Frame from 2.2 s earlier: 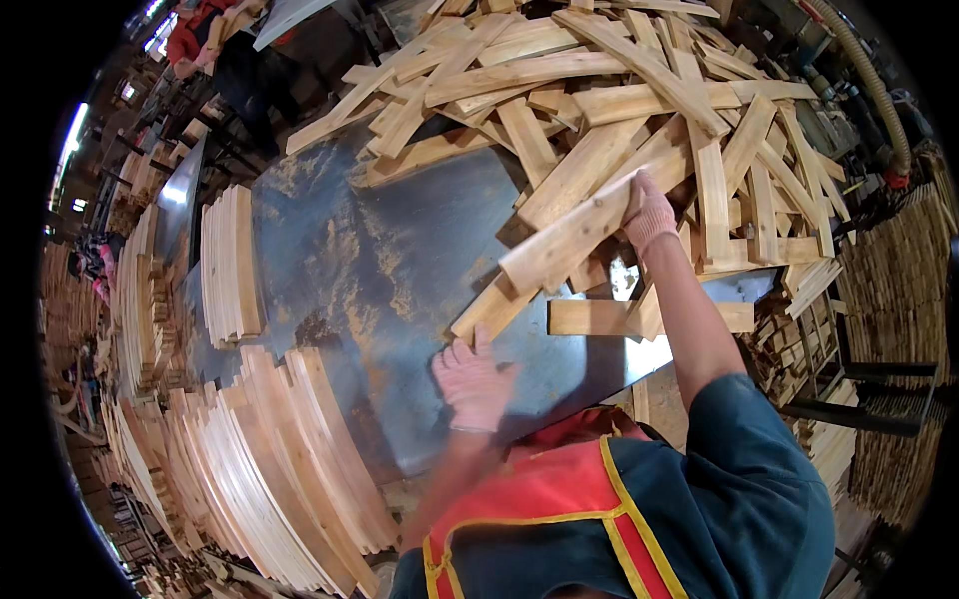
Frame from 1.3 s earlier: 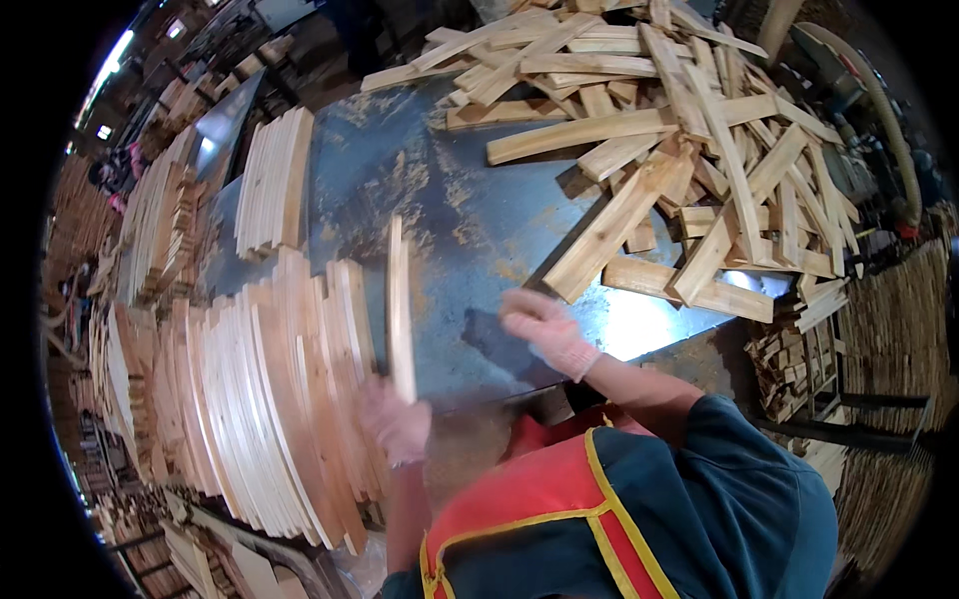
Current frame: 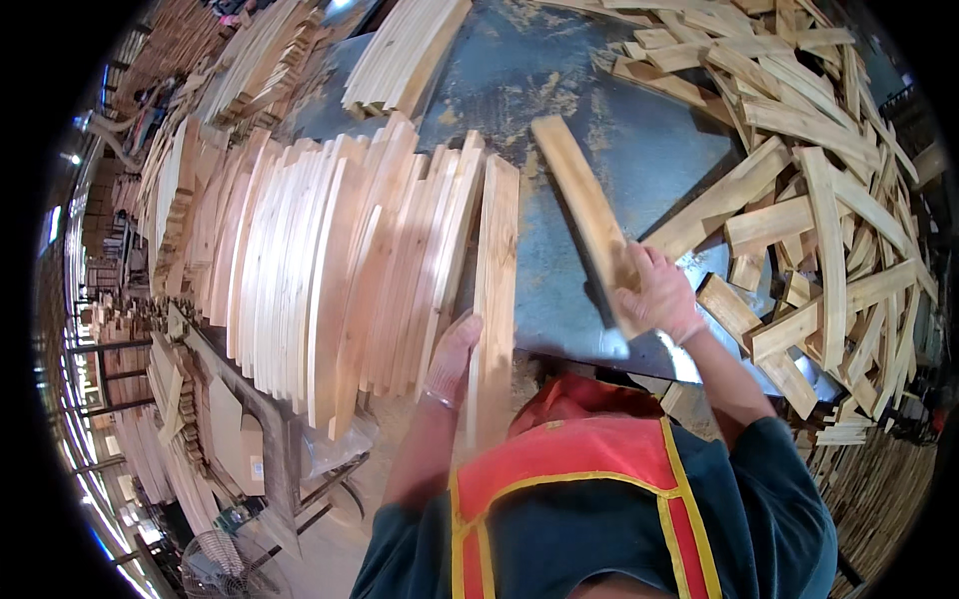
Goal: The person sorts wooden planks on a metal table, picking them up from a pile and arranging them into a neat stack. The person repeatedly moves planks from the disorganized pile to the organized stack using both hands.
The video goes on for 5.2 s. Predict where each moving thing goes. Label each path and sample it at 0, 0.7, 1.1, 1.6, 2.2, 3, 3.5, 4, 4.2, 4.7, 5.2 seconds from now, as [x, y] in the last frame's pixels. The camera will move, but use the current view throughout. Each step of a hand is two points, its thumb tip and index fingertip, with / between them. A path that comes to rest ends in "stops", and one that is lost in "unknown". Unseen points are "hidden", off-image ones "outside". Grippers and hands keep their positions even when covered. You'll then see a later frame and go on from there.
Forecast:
tan wooden plank: [494, 292] [467, 248] [467, 248] hidden hidden hidden hidden hidden hidden hidden hidden
curved wooden plank: [592, 225] [575, 247] [527, 234] [472, 244] [469, 242] hidden hidden hidden hidden hidden hidden
short pale wooden plank: hidden [815, 220] [790, 222] [592, 261] [492, 234] [483, 245] hidden hidden hidden hidden hidden
curved wooden plank: hidden [800, 172] [800, 172] [800, 172] [596, 142] [571, 267] [491, 227] [483, 270] [483, 270] hidden hidden
tan wooden plank: hidden hidden hidden hidden hidden [661, 266] [662, 268] [572, 257] [552, 268] [495, 252] [486, 251]
pair of curved wooden planks: hidden hidden hidden hidden hidden hidden [772, 151] [772, 157] [748, 166] [713, 209] [573, 275]
left hand: [482, 316]/[502, 310] [582, 303]/[556, 257] [550, 298]/[514, 258] [467, 315]/[445, 275] [479, 299]/[461, 258] [489, 310]/[474, 272] [523, 307]/[500, 258] [576, 319]/[554, 270] [552, 318]/[548, 287] [489, 311]/[465, 269] [574, 293]/[555, 277]
right hand: [614, 293]/[628, 254] [824, 122]/[847, 118] [783, 258]/[809, 223] [603, 222]/[605, 217] [653, 200]/[661, 153] [584, 402]/[584, 394] [636, 280]/[659, 248] [786, 158]/[798, 123] [775, 186]/[778, 145] [734, 247]/[739, 201] [614, 313]/[623, 270]

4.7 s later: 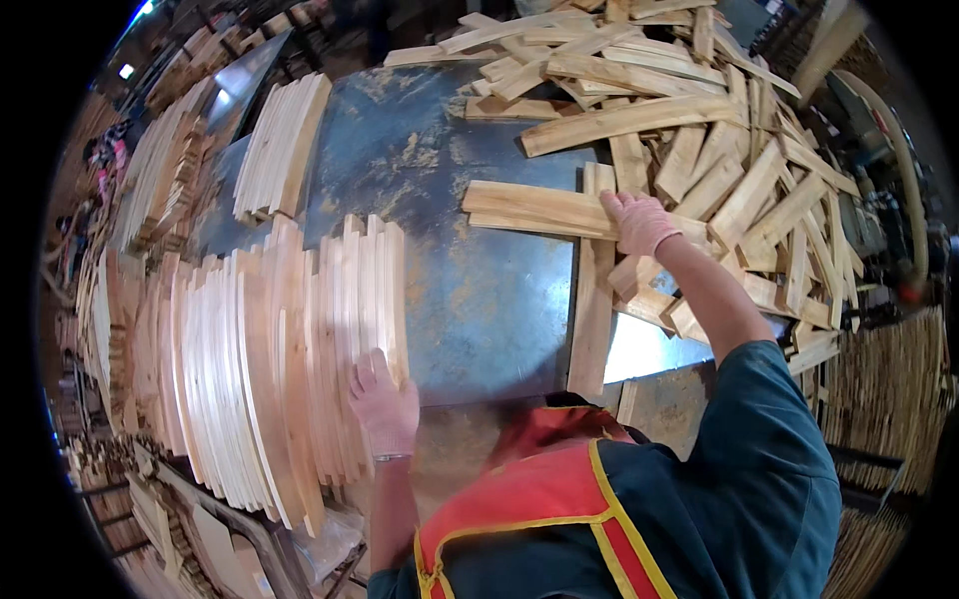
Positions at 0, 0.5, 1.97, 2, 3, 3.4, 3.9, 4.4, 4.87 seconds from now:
pair of curved wooden planks: [581, 216] [469, 327] [409, 329] [409, 329] hidden hidden hidden hidden hidden
wide wooden plank: [593, 285] [593, 285] [647, 290] [662, 291] [804, 387] hidden hidden hidden hidden
reddish wooden plank: hidden hidden hidden hidden [630, 178] [622, 218] [596, 322] [414, 344] [556, 178]
pale wooden plank: hidden hidden hidden hidden [635, 203] [635, 203] [653, 307] [476, 366] [448, 331]
left hand: [408, 385]/[372, 354] [479, 342]/[458, 333] [447, 382]/[420, 345] [457, 384]/[431, 345] [613, 236]/[603, 197] [648, 268]/[616, 239] [602, 342]/[601, 320] [423, 376]/[418, 347] [527, 291]/[513, 275]
right hand: [617, 241]/[608, 196] [517, 348]/[515, 305] [669, 374]/[634, 322] [676, 377]/[639, 327] [777, 403]/[776, 405] [796, 366]/[800, 366] [647, 327]/[668, 287] [455, 354]/[455, 333] [580, 316]/[554, 289]

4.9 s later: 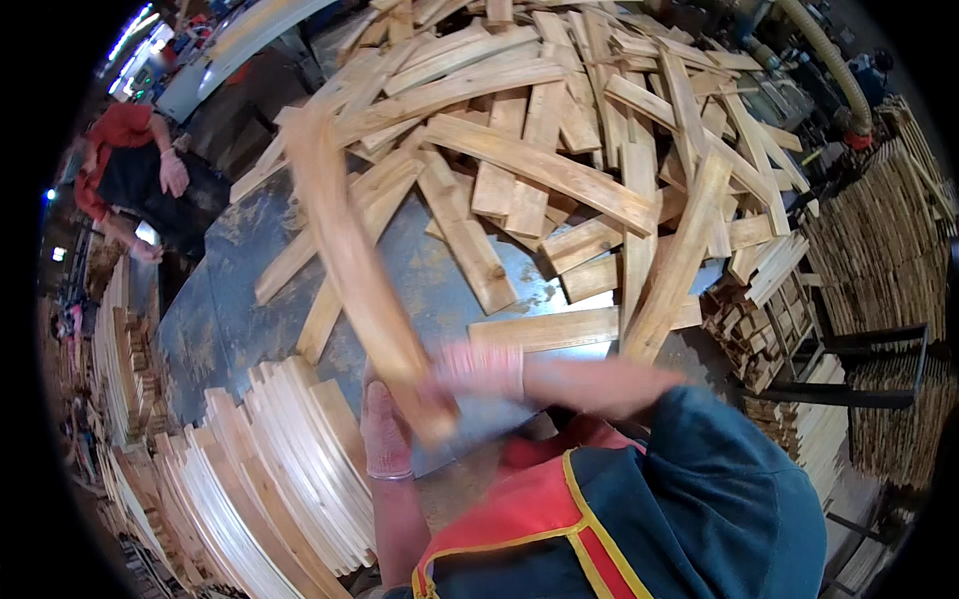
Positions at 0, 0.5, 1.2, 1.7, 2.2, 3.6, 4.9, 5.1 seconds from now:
yellowish curved plank: [677, 262] [678, 280] [368, 392] [334, 399] stops
light wooden plank: [638, 225] [638, 225] [650, 268] [639, 287] [423, 12] hidden hidden hidden
pair of knotty wooden planks: hidden hidden hidden hidden hidden [635, 201] [564, 305] [450, 391]
left hand: [382, 386]/[381, 363] [385, 477]/[341, 458] [401, 462]/[373, 437] [382, 455]/[338, 444] [387, 458]/[342, 445] [379, 446]/[337, 431] [589, 338]/[512, 311] [470, 421]/[396, 413]
right hand: [422, 401]/[408, 371] [683, 264]/[698, 256] [628, 197]/[647, 182] [614, 278]/[609, 287] [444, 50]/[454, 37] [644, 285]/[641, 244] [711, 311]/[708, 290] [653, 289]/[656, 273]

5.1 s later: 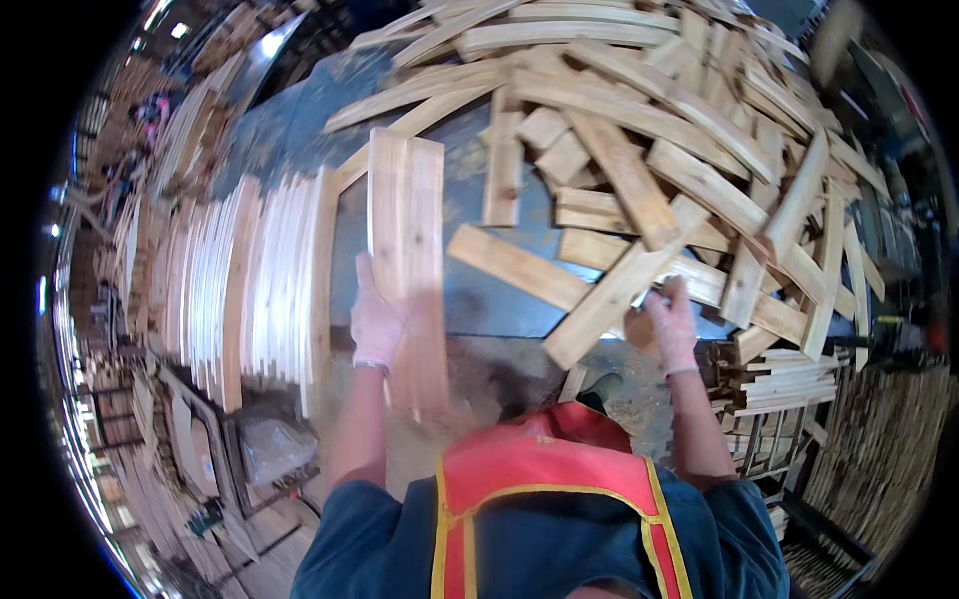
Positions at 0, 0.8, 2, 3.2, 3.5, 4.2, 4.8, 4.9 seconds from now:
pair of knotty wooden planks: [408, 267] [322, 265] hidden hidden hidden hidden hidden hidden
tan wooden plank: [625, 282] [370, 287] [350, 254] hidden hidden hidden hidden hidden
pair of light wooden planks: hidden [513, 167] [417, 177] [368, 276] [368, 276] hidden hidden hidden
slim curved wooden plank: hidden hidden hidden [493, 182] [380, 262] [400, 246] hidden hidden
bundle of aligned planks: hidden hidden hidden [339, 280] [339, 280] [375, 278] [264, 141] [275, 126]
left hand: [409, 302]/[355, 257] [353, 328]/[321, 305] [346, 327]/[317, 306] [328, 352]/[299, 336] [291, 382]/[294, 381] [337, 282]/[334, 288] [239, 189]/[230, 164] [241, 196]/[228, 168]
right hand: [649, 299]/[663, 289] [371, 298]/[382, 297] [414, 202]/[451, 166] [488, 207]/[508, 173] [377, 270]/[390, 251] [379, 249]/[407, 234] [277, 149]/[309, 85] [303, 174]/[329, 115]

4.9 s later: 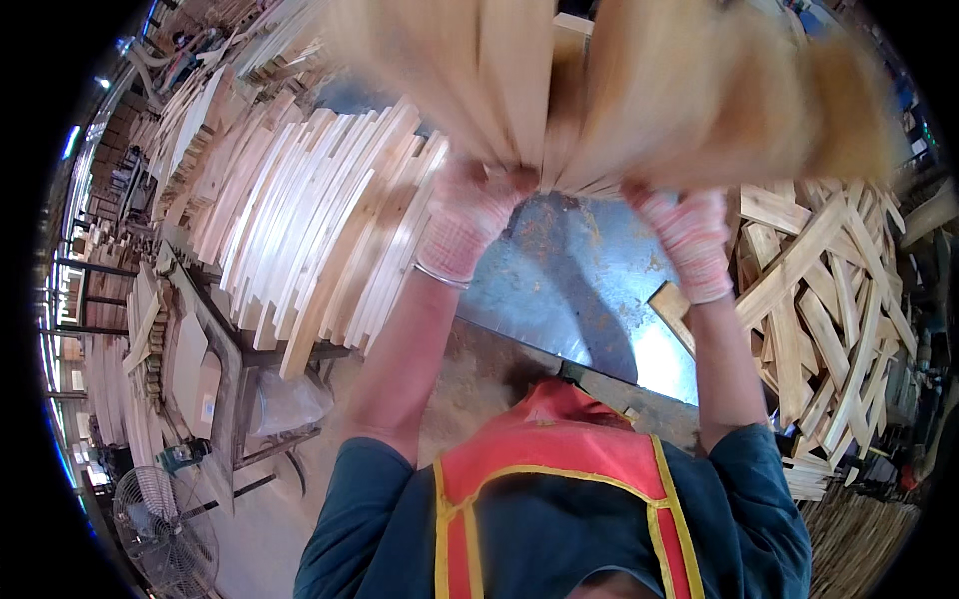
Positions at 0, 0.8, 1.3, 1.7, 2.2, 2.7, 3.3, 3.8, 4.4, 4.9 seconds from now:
bundle of aligned planks: [599, 97] [485, 258] [515, 253] [518, 246] [521, 251] [506, 233] [516, 93] [472, 59] [456, 54] [456, 54]
long reddish curved plank: [333, 255] [333, 255] [333, 255] [347, 240] [353, 226] [358, 222] hidden hidden hidden hidden
golden wooden plank: hidden hidden hidden hidden hidden hidden [608, 69] [608, 69] [605, 113] [468, 214]
left hand: [524, 154]/[485, 94] [338, 354]/[343, 353] [419, 381]/[410, 383] [385, 261]/[371, 257] [369, 269]/[346, 251] [418, 260]/[390, 247] [453, 85]/[438, 77] [408, 51]/[411, 48] [404, 197]/[408, 160] [363, 272]/[366, 242]
right hand: [632, 187]/[660, 134] [515, 305]/[528, 283] [627, 271]/[635, 252] [612, 287]/[623, 270] [628, 298]/[636, 279] [615, 306]/[624, 294] [587, 109]/[594, 118] [503, 69]/[516, 74] [607, 153]/[636, 135] [456, 210]/[460, 217]

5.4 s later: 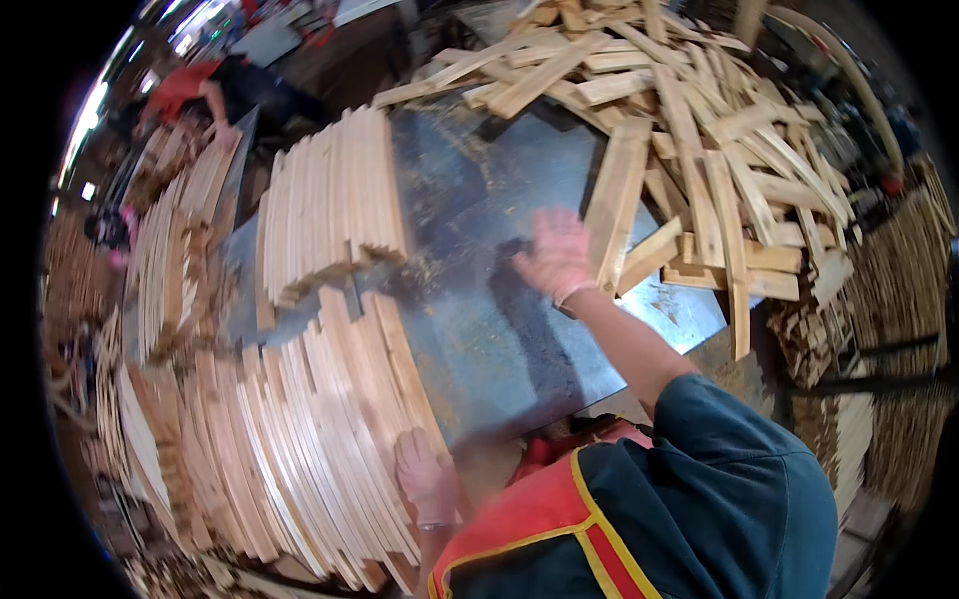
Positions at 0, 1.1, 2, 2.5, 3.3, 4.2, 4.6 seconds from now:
pale wooden plank: [616, 202] [485, 308] [415, 389] hidden hidden hidden hidden
pair of tan wooden planks: [716, 225] [684, 269] [462, 404] [574, 328] [574, 328] hidden hidden
knotty wooden plank: hidden hidden [647, 175] [654, 173] [524, 301] [428, 390] [428, 390]
light wooden plank: hidden hidden hidden [721, 161] [584, 191] [466, 383] [482, 362]
long yellowish wooden plank: hidden hidden hidden hidden [722, 172] [722, 172] [701, 199]
left hand: [444, 455]/[419, 427] [480, 367]/[446, 338] [470, 473]/[449, 449] [475, 431]/[444, 402] [547, 383]/[518, 372] [541, 428]/[504, 400] [608, 342]/[577, 301]
right hand: [523, 250]/[540, 214] [687, 269]/[702, 252] [470, 400]/[475, 364] [635, 186]/[638, 194] [617, 250]/[611, 213] [615, 266]/[623, 250] [653, 267]/[646, 271]

